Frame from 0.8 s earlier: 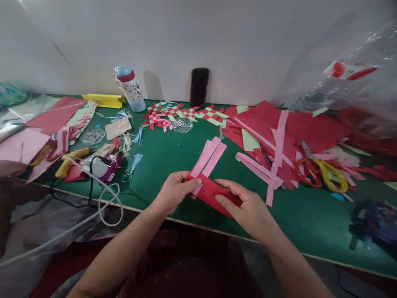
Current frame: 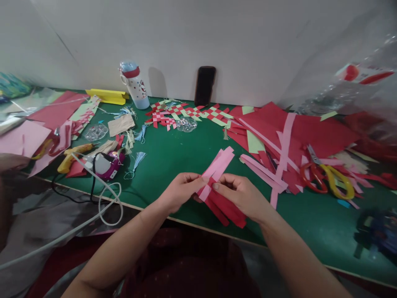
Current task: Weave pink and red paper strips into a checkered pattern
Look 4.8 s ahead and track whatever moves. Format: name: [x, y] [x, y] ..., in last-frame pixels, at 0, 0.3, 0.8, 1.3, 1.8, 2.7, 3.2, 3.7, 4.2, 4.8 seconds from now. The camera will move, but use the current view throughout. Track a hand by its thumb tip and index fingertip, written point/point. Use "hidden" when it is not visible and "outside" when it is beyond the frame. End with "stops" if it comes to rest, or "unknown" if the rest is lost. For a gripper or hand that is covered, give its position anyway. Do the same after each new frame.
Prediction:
interwoven red and pink paper strips: [216, 187] [214, 186] [200, 192] [195, 193] [197, 194] [195, 191] [199, 192] [196, 194] stops
left hand: [210, 177]/[208, 190] [211, 180]/[209, 188] [194, 196]/[200, 193] [184, 209]/[188, 200] [188, 200]/[188, 202] [186, 196]/[190, 187] [186, 196]/[193, 188] [187, 195]/[192, 193] [186, 196]/[189, 196] [186, 196]/[189, 196]
right hand: [211, 183]/[214, 191] [211, 182]/[213, 190] [252, 176]/[251, 172] [213, 199]/[205, 194] [196, 175]/[191, 163] [211, 183]/[199, 185] [219, 181]/[211, 168] [210, 192]/[209, 184] [208, 196]/[209, 202] [205, 182]/[202, 183]

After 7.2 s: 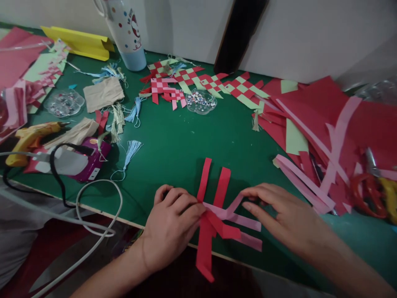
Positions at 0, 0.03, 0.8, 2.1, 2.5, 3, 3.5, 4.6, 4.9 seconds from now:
left hand: [199, 214]/[206, 209] [199, 214]/[206, 209] [198, 215]/[206, 211] [198, 213]/[206, 208] [195, 210]/[205, 211] [196, 210]/[201, 211] [197, 211]/[200, 214] [198, 213]/[202, 209] [207, 222]/[204, 206]
right hand: [246, 203]/[243, 198] [244, 206]/[242, 201] [237, 217]/[237, 222] [217, 189]/[207, 185] [219, 196]/[205, 196] [242, 221]/[218, 221] [245, 222]/[234, 210] [219, 210]/[207, 198] [216, 205]/[207, 192]

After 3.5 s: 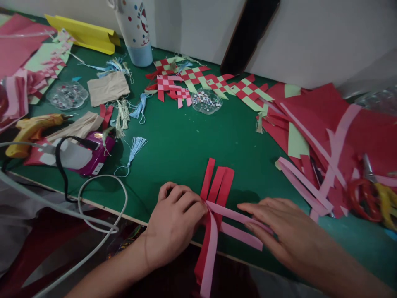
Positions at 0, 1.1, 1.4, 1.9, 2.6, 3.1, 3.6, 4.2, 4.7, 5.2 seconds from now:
interwoven red and pink paper strips: [216, 214] [218, 210] [216, 209] [217, 212] [221, 213] [222, 209] [223, 206] [217, 217] [220, 228] [244, 209]
left hand: [201, 210]/[204, 213] [202, 211]/[205, 208] [211, 221]/[208, 205] [207, 220]/[204, 206] [216, 239]/[231, 211] [219, 230]/[231, 206] [212, 219]/[225, 204] [198, 255]/[207, 232] [214, 250]/[225, 235] [236, 218]/[234, 215]
right hand: [248, 221]/[237, 210] [224, 209]/[211, 197] [220, 204]/[211, 191] [221, 204]/[211, 191] [238, 236]/[230, 219] [236, 236]/[228, 217] [236, 236]/[229, 220] [219, 256]/[214, 231] [249, 253]/[235, 238] [267, 219]/[256, 191]

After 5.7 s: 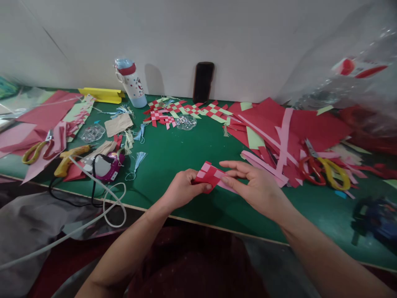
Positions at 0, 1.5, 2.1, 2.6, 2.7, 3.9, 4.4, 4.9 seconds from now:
interwoven red and pink paper strips: [212, 177] [209, 151] [194, 190] [195, 191] [195, 192] [198, 195] stops
left hand: [211, 186]/[209, 188] [201, 145]/[205, 149] [184, 203]/[191, 204] [195, 203]/[197, 207] [194, 201]/[196, 206] [193, 201]/[197, 201] stops
right hand: [223, 176]/[218, 165] [221, 146]/[213, 148] [205, 206]/[201, 202] [205, 188]/[200, 184] [202, 175]/[196, 168] [209, 175]/[208, 164] [217, 211]/[215, 207] [221, 201]/[216, 198]

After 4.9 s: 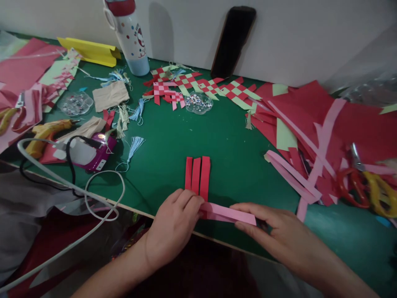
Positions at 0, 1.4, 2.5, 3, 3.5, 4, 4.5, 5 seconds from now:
right hand: [237, 218]/[228, 209] [215, 164]/[207, 159] [238, 206]/[237, 206] [248, 226]/[249, 227] [234, 226]/[232, 205] [230, 234]/[229, 234] [222, 227]/[206, 206] [214, 218]/[209, 210]

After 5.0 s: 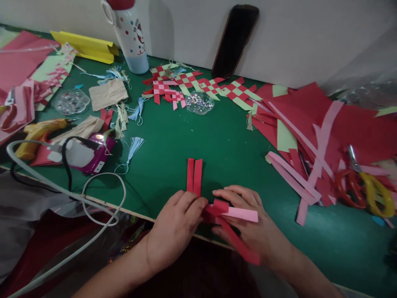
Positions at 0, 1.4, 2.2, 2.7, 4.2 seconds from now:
interwoven red and pink paper strips: [208, 209] [210, 202] [205, 200] [203, 198] [205, 200]
left hand: [199, 211]/[207, 205] [206, 216]/[204, 210] [203, 216]/[212, 215] [204, 218]/[213, 217] [203, 228]/[207, 188]
right hand: [217, 221]/[212, 213] [218, 196]/[223, 201] [211, 174]/[214, 170] [219, 198]/[206, 190] [222, 236]/[212, 215]

